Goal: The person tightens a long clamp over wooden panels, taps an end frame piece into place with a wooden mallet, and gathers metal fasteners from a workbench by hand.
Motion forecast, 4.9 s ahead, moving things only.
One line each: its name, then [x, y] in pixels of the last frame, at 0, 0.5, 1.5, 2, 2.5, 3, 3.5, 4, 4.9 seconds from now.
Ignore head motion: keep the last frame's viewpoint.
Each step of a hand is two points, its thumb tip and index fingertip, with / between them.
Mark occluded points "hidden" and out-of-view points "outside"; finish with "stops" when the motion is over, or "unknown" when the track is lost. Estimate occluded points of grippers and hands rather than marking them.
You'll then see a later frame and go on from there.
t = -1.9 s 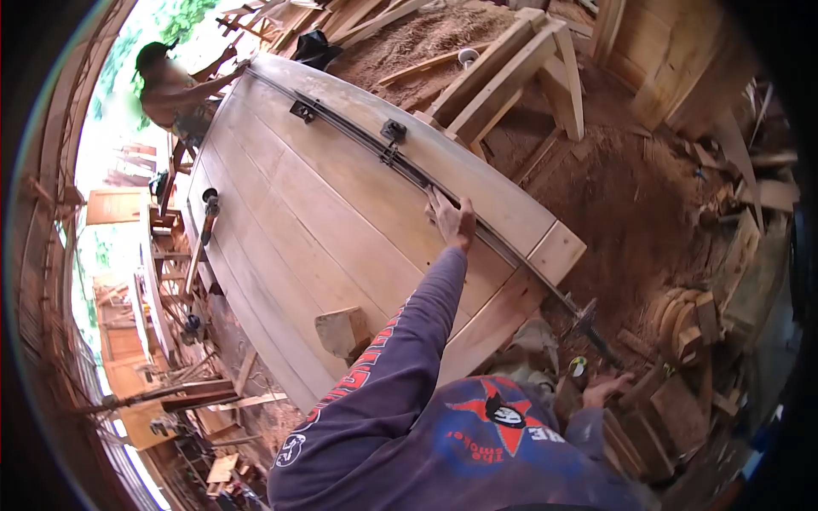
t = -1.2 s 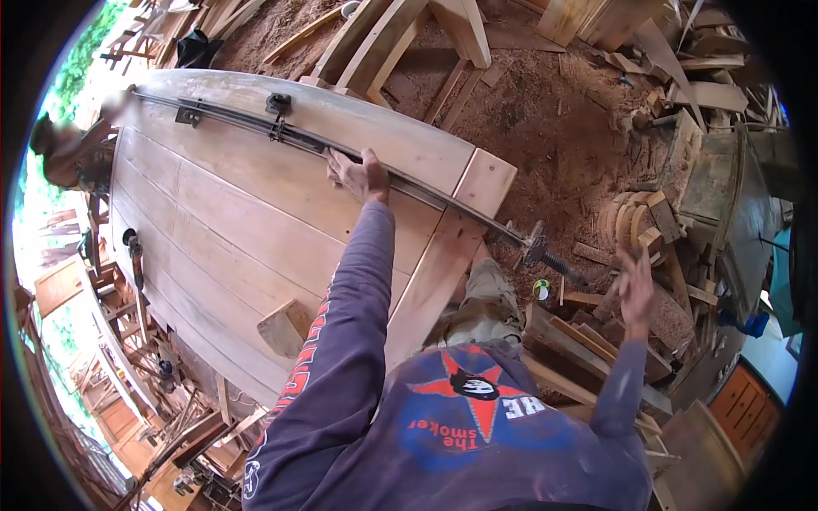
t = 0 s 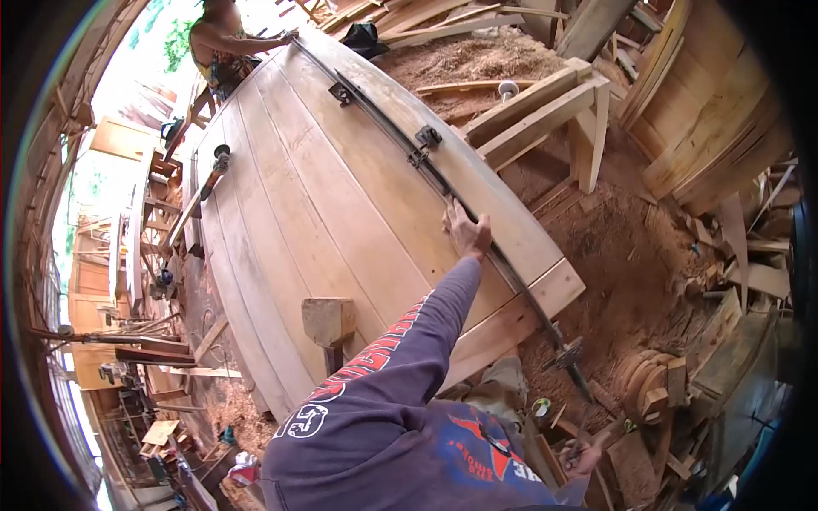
long metal bar clamp: [432, 176] [434, 176] [416, 153] [436, 168] [424, 163] [422, 162] [431, 168] stops
left hand: [479, 215]/[450, 198] [479, 216]/[452, 198] [411, 140]/[390, 137] [414, 141]/[397, 144] [415, 136]/[390, 136] [413, 137]/[390, 137] [411, 139]/[396, 142] stops
right hand: [609, 431]/[573, 438] [602, 395]/[579, 396] [625, 382]/[606, 378] [605, 387]/[590, 385] [601, 383]/[588, 380] [602, 386]/[591, 385] stops

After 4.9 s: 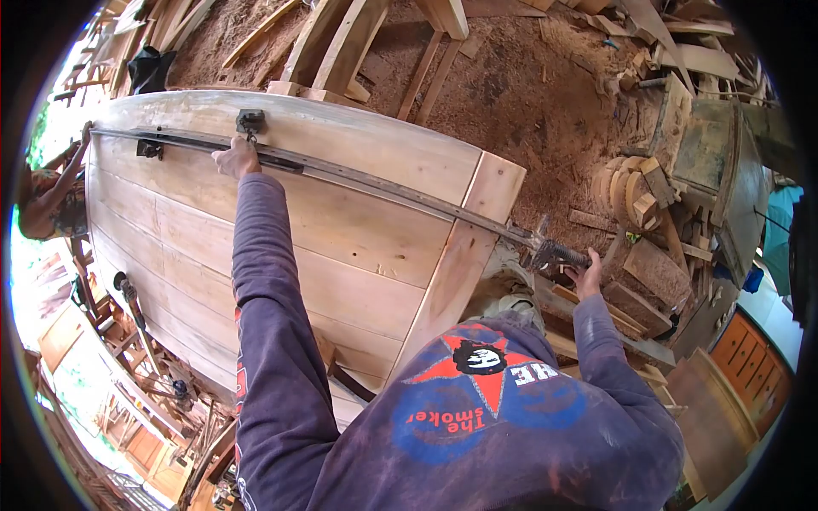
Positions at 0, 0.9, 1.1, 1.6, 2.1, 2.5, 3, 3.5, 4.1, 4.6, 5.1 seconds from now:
right hand: [592, 248]/[580, 254] [593, 247]/[577, 248] [594, 249]/[575, 251] [593, 248]/[574, 251] [594, 248]/[577, 249] [594, 247]/[576, 248] [593, 248]/[577, 248] [592, 247]/[576, 249] [594, 247]/[577, 249] [595, 247]/[579, 249] [593, 265]/[579, 257]

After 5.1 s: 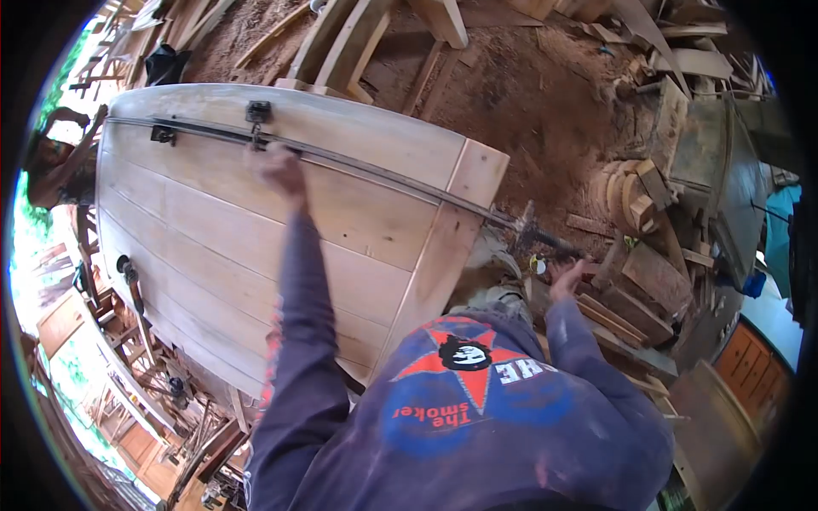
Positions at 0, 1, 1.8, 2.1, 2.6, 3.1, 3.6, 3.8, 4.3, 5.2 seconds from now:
wooden mallet: [350, 381] [350, 381] [307, 354] [393, 315] [576, 63] [518, 78] [516, 36] [485, 96] [601, 169] [630, 93]
left hand: [287, 144]/[270, 143] [544, 233]/[541, 230] [353, 364]/[335, 366] [459, 347]/[438, 334] [432, 220]/[404, 214] [430, 217]/[406, 213] [427, 221]/[405, 215] [429, 222]/[407, 215] [429, 226]/[403, 220] [464, 137]/[433, 146]
right hand: [585, 257]/[571, 251] [561, 245]/[555, 250] [456, 336]/[463, 328] [427, 375]/[412, 332] [593, 92]/[591, 95] [525, 99]/[528, 106] [520, 60]/[518, 66] [512, 123]/[514, 127] [603, 171]/[602, 175] [635, 112]/[637, 116]

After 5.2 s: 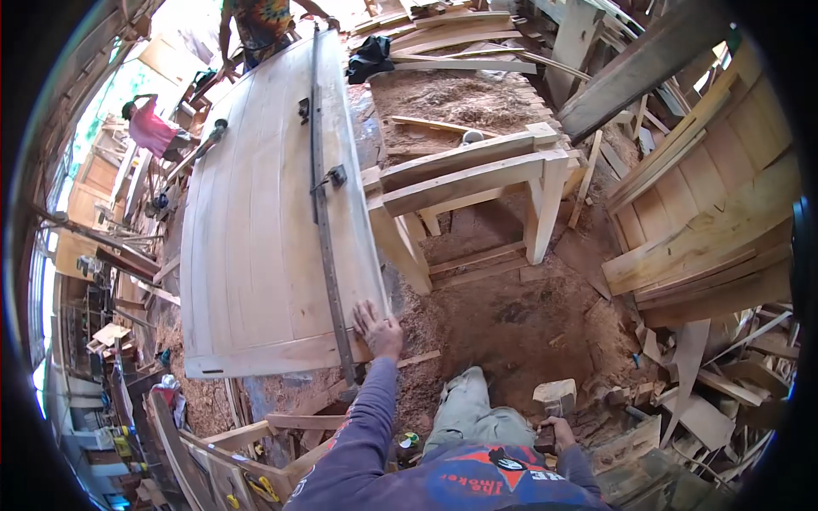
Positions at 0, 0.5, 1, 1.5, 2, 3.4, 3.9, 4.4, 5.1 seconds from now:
wooden mallet: [555, 406] [603, 273] [677, 140] [580, 81] [402, 31] outside [361, 9] [339, 17] [364, 7]
left hand: [390, 316]/[367, 302] [392, 314]/[366, 291] [389, 315]/[362, 291] [390, 208]/[364, 192] [351, 116]/[338, 103] [305, 37]/[299, 41] stops
right hand: [545, 420]/[542, 425] [601, 296]/[599, 299] [680, 157]/[679, 159] [582, 91]/[583, 95] [404, 30]/[406, 33] outside [358, 2]/[357, 4] [335, 11]/[334, 10] outside/[360, 2]

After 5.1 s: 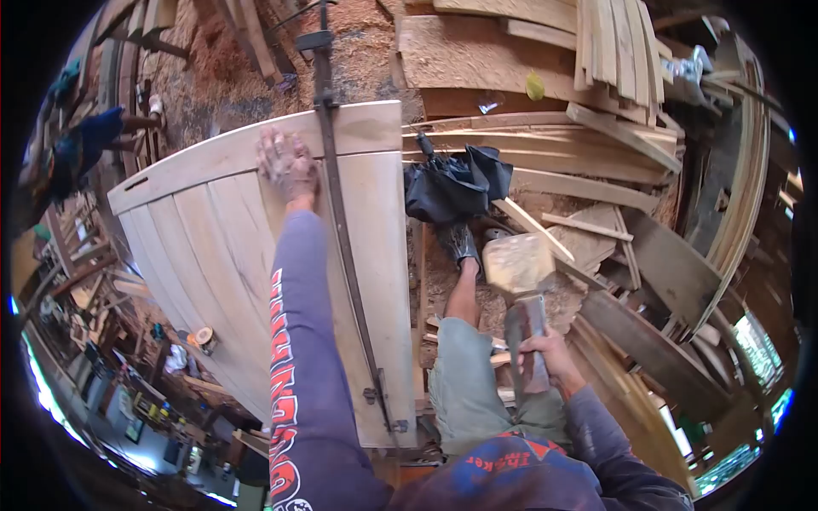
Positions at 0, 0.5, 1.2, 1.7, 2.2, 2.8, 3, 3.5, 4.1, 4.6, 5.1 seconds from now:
wooden mallet: [525, 289] [536, 328] [535, 379] [402, 441] [346, 426] [335, 406] [335, 406] [335, 406] [335, 406] [335, 406] [341, 416]
left hand: [296, 138]/[276, 127] [419, 180]/[394, 150] [489, 437]/[486, 427] [514, 446]/[520, 429] [543, 422]/[544, 413] [430, 440]/[429, 440] [394, 447]/[400, 449] [389, 440]/[397, 443] [378, 441]/[384, 447] [381, 442]/[386, 447] [393, 444]/[392, 438]
right hand: [526, 345]/[525, 331] [539, 375]/[535, 361] [554, 406]/[555, 407] [427, 458]/[434, 456] [362, 436]/[363, 432] [362, 427]/[353, 430] [363, 420]/[349, 420] [364, 420]/[350, 424] [363, 424]/[347, 422] [355, 424]/[341, 427] [351, 433]/[337, 426]

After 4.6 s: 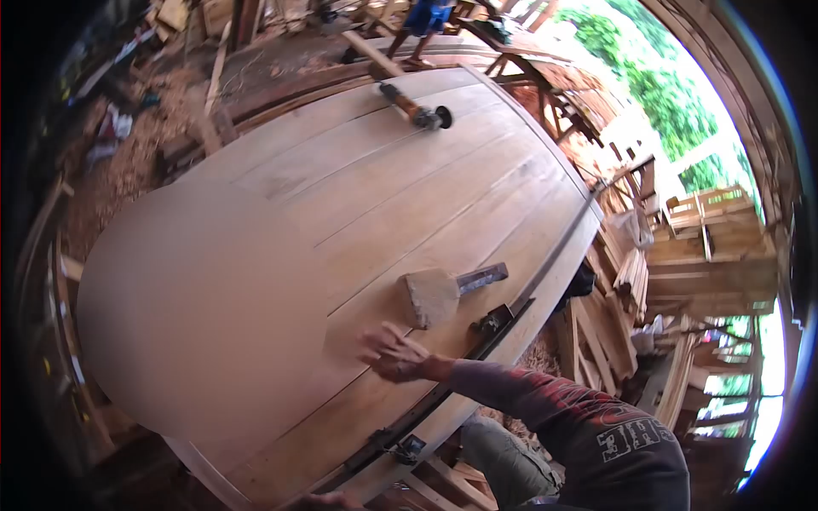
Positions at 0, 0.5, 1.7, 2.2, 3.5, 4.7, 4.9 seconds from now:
wooden mallet: [444, 294] [422, 317] [276, 390] [254, 442] outside outside outside
left hand: [309, 476]/[290, 498] [330, 497]/[306, 494] [240, 488]/[218, 471] [238, 485]/[224, 469] [189, 438]/[194, 428] outside outside
right hand: [380, 372]/[361, 349] [396, 361]/[420, 315] [293, 409]/[272, 391] [278, 450]/[278, 448] outside outside outside

